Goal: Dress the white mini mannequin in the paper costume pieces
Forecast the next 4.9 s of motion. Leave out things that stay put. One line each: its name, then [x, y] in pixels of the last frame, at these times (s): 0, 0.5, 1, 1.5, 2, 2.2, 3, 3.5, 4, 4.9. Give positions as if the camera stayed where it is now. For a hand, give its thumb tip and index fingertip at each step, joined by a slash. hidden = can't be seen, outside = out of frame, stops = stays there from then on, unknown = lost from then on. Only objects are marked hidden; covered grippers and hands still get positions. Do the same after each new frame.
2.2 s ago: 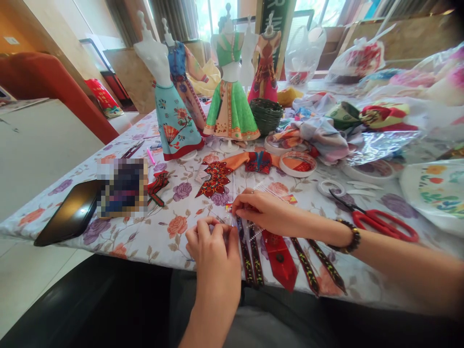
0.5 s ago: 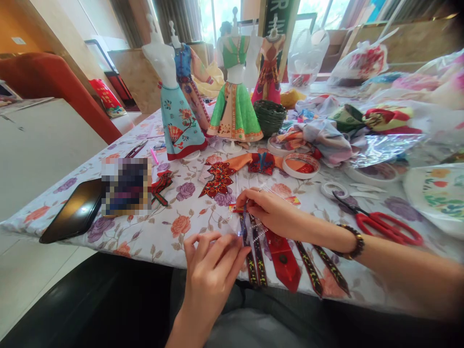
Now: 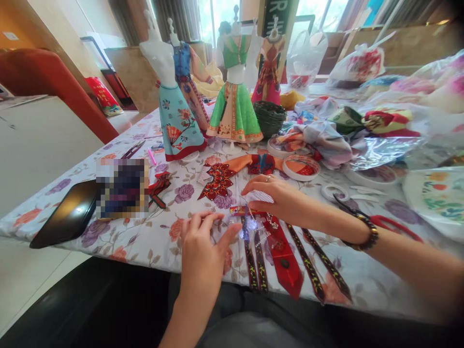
clear rhinestone sticker sheet: [255, 220] [255, 220] [256, 213] [253, 215] [251, 207] [252, 207] [243, 211] [253, 204] [252, 208] [247, 200]
red paper sash with black patterned streamers: [280, 249] [280, 249] [279, 249] [277, 248] [274, 256] [260, 239] [274, 251] [277, 258] [275, 246] [256, 237]
left hand: [235, 223]/[225, 218] [229, 224]/[227, 221] [229, 222]/[230, 227] [228, 215]/[222, 223] [223, 213]/[216, 220] [221, 213]/[213, 212] [232, 216]/[231, 207] [233, 216]/[232, 207] [233, 211]/[233, 206] [227, 194]/[219, 185]
right hand: [248, 203]/[242, 197] [242, 238]/[232, 215] [245, 219]/[241, 210] [244, 220]/[244, 225] [244, 252]/[234, 249] [248, 279]/[238, 267] [239, 220]/[234, 218] [246, 227]/[232, 226] [257, 182]/[259, 185] [344, 142]/[338, 147]

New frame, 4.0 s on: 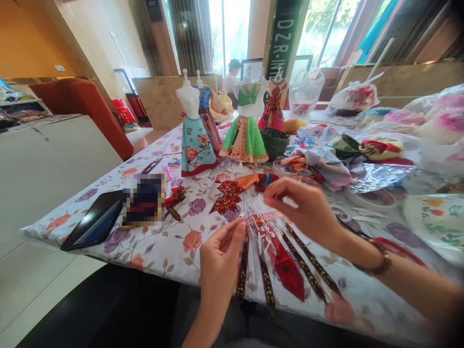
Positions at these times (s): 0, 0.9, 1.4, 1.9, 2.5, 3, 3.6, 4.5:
clear rhinestone sticker sheet: [261, 222] [258, 215] [250, 208] [258, 212] [280, 208] [290, 197] [293, 192] [320, 192]
red paper sash with black patterned streamers: [283, 259] [267, 247] [260, 241] [262, 243] [272, 238] [269, 237] [267, 236] [263, 234]
left hand: [245, 224]/[244, 220] [241, 208]/[234, 200] [227, 207]/[227, 195] [237, 210]/[238, 200] [253, 209]/[254, 199] [264, 223]/[258, 214] [250, 224]/[263, 224] [248, 222]/[257, 219]
right hand: [267, 199]/[268, 202] [343, 167]/[338, 171] [402, 199]/[395, 199] [359, 191]/[352, 181] [288, 219]/[274, 190] [306, 190]/[289, 183] [315, 182]/[299, 179] [336, 178]/[316, 182]

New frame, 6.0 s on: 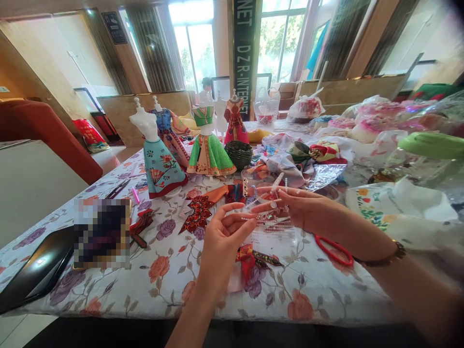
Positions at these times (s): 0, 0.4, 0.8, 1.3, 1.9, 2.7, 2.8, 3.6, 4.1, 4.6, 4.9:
clear rhinestone sticker sheet: [267, 209] [264, 211] [259, 208] [247, 207] [247, 202] [188, 230] [181, 245] [175, 256] [178, 253] [175, 260] [175, 260]
red paper sash with black patterned streamers: [248, 261] [248, 261] [248, 261] [248, 261] [248, 261] [235, 261] [239, 254] [257, 230] [267, 219] [269, 225] [269, 228]
left hand: [257, 217]/[244, 207] [251, 217]/[239, 208] [244, 220]/[235, 211] [231, 216]/[232, 209] [226, 205]/[234, 200] [156, 254]/[166, 236] [163, 262]/[176, 244] [179, 278]/[191, 259] [191, 269]/[189, 248] [157, 154]/[139, 144] [162, 149]/[155, 144]
right hand: [277, 193]/[257, 193] [278, 192]/[259, 189] [275, 194]/[261, 182] [275, 199]/[264, 184] [281, 196]/[282, 176] [241, 257]/[246, 256] [244, 246]/[248, 248] [265, 209]/[264, 216] [275, 200]/[270, 201] [267, 203]/[268, 213] [265, 207]/[265, 202]

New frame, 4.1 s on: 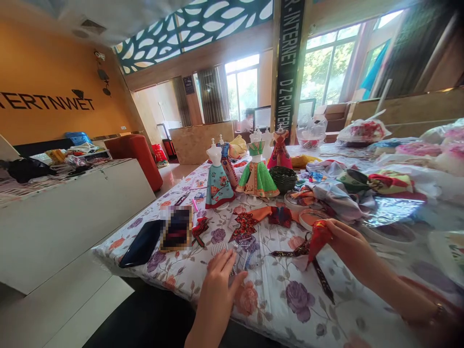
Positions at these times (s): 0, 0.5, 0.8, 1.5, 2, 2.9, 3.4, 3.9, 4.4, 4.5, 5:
white mini mannequin with light blue skirt: [218, 176] [218, 176] [218, 176] [254, 178] [296, 202] [295, 201] [295, 202] [292, 203] [292, 203] [292, 206] [301, 179]
red paper sash with black patterned streamers: [317, 242] [318, 245] [317, 250] [346, 254] [380, 259] stops
left hand: [241, 270]/[239, 253] [222, 173]/[209, 165] [224, 169]/[218, 165] [262, 166]/[260, 157] [310, 195]/[307, 186] [305, 197]/[302, 188] [298, 195]/[291, 181] [300, 195]/[300, 187] [244, 188]/[245, 183] [216, 204]/[215, 204] [214, 212]/[210, 216]
right hand: [326, 224]/[321, 224] [317, 224]/[318, 235] [314, 229]/[313, 225] unknown

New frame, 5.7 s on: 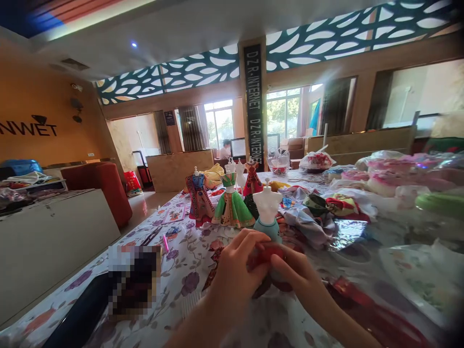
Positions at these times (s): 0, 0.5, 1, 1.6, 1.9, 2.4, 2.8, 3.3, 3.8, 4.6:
white mini mannequin with light blue skirt: [267, 217] [267, 217] [275, 224] [257, 223] [259, 226] [261, 221] stops
red paper top with dark trim: [265, 255] [284, 243] [303, 219] [284, 243] [283, 245] [298, 240] [295, 253] [284, 250] [280, 241] [267, 254]
left hand: [267, 261]/[272, 247] [291, 255]/[271, 227] [278, 223]/[269, 215] [272, 235]/[267, 230] [272, 242]/[259, 226] [269, 242]/[247, 217] [308, 304]/[279, 245] [279, 251]/[269, 236] [260, 236]/[256, 234] [265, 237]/[263, 233]
right hand: [264, 254]/[254, 249] [289, 233]/[280, 234] [300, 219]/[292, 224] [278, 237]/[276, 248] [280, 235]/[277, 247] [304, 229]/[296, 232] [296, 232]/[289, 237] [295, 228]/[289, 234] [300, 222]/[297, 229] [273, 258]/[262, 241]

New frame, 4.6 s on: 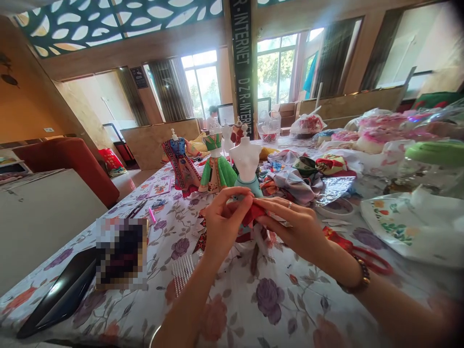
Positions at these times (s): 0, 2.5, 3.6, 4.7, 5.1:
red paper top with dark trim: [253, 213] [239, 244] [174, 190] [166, 219] [160, 221]
left hand: [252, 197]/[249, 194] [235, 212]/[246, 217] [160, 206]/[163, 206] [155, 205]/[162, 207] [158, 219]/[157, 215]
right hand: [260, 218]/[249, 202] [250, 250]/[228, 240] [169, 183]/[171, 179] [154, 216]/[159, 214] [155, 212]/[158, 213]

